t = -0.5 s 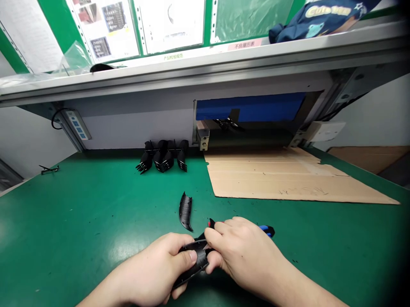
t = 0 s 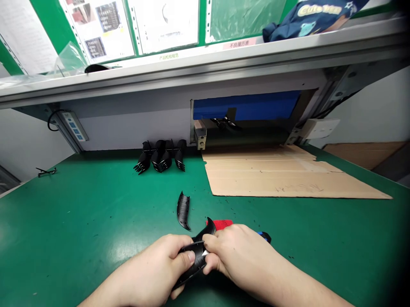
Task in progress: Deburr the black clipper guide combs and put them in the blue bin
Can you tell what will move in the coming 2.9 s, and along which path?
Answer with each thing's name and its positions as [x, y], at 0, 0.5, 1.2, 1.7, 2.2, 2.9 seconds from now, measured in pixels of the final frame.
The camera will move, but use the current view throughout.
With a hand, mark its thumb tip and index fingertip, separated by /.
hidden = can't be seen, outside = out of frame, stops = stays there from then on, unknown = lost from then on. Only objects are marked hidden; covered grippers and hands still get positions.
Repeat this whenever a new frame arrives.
black clipper guide comb: [191, 262] [192, 254] [165, 200] [183, 199] [185, 220] [191, 230]
black clipper guide comb: [183, 210] [183, 210] [183, 210] [186, 215] [194, 247] [197, 253]
blue and black utility knife: [247, 241] [229, 232] [233, 215] [242, 211] [243, 209] [238, 223]
left hand: [198, 252]/[200, 272] [199, 240]/[201, 254] [172, 194]/[173, 194] [193, 200]/[189, 205] [198, 227]/[197, 228] [203, 232]/[194, 238]
right hand: [198, 255]/[219, 255] [209, 256]/[215, 241] [223, 215]/[225, 215] [228, 212]/[223, 216] [208, 238]/[219, 224] [215, 240]/[225, 242]

